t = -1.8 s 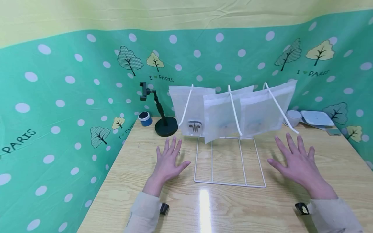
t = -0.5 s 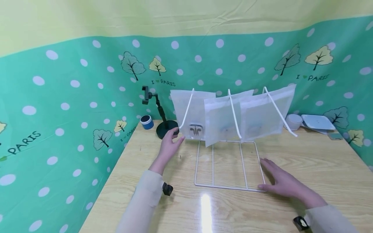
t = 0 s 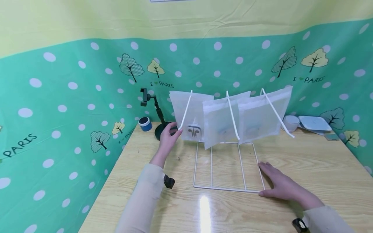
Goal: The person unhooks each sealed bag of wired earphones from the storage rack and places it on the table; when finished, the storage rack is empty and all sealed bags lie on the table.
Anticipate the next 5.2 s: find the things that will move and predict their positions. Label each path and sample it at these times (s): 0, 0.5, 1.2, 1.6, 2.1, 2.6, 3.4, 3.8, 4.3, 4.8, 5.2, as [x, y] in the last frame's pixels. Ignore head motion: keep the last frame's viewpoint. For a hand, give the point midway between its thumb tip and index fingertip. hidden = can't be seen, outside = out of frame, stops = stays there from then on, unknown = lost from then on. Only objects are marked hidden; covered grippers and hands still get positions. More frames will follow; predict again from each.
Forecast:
white sealed bag of earphones: [191, 117] [191, 117] [190, 118] [190, 119] [190, 118] [190, 118] [190, 118] [190, 119] [189, 122] [190, 125] [188, 128]
left hand: [177, 126] [179, 124] [179, 128] [176, 129] [178, 129] [180, 132] [183, 133] [183, 132] [178, 132] [175, 133] [171, 137]

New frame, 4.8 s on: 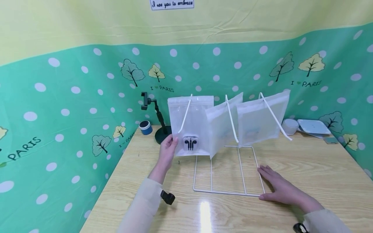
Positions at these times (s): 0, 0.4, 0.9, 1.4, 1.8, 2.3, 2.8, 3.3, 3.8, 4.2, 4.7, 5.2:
white sealed bag of earphones: [190, 127] [188, 131] [186, 141] [184, 151] [181, 157] [175, 163] [135, 150] [137, 153] [157, 164] [162, 171] [171, 172] [175, 172]
left hand: [175, 136] [171, 140] [167, 149] [162, 160] [158, 166] [151, 170] [120, 164] [120, 164] [135, 172] [143, 174] [151, 170] [157, 172]

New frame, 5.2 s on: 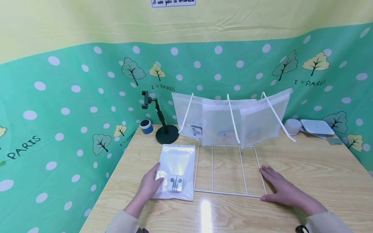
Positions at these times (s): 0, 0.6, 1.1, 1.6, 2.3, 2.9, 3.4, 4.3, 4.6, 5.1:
white sealed bag of earphones: [191, 118] [191, 118] [191, 118] [191, 118] [191, 118] [190, 118] [190, 119] [188, 125] [186, 129] [185, 139]
left hand: [158, 172] [158, 171] [158, 158] [171, 134] [178, 125] [181, 125] [181, 130] [175, 134] [172, 138] [167, 146]

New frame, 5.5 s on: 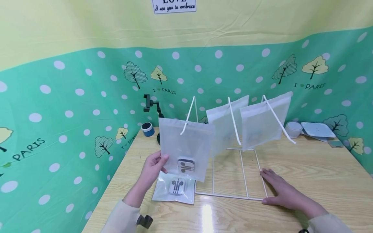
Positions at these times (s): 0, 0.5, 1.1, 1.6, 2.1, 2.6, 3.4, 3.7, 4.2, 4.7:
white sealed bag of earphones: [185, 149] [183, 157] [166, 156] [129, 143] [128, 152] [134, 166] [141, 172] stops
left hand: [166, 154] [163, 162] [148, 162] [118, 155] [112, 162] [116, 172] [123, 175] [120, 174] [118, 175] [136, 164]

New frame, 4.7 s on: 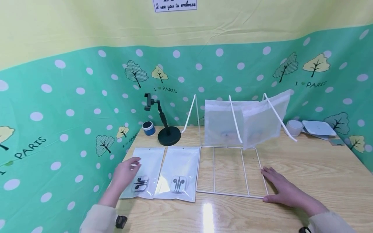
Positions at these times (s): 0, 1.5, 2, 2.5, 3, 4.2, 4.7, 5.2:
left hand: [137, 163] [201, 182] stops

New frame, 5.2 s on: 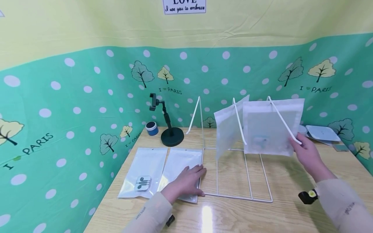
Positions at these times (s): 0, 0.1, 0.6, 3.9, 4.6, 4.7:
white sealed bag of earphones: [272, 127] [272, 128] [277, 133] hidden [292, 179] [292, 179]
right hand: [290, 139] [291, 140] [301, 139] unknown

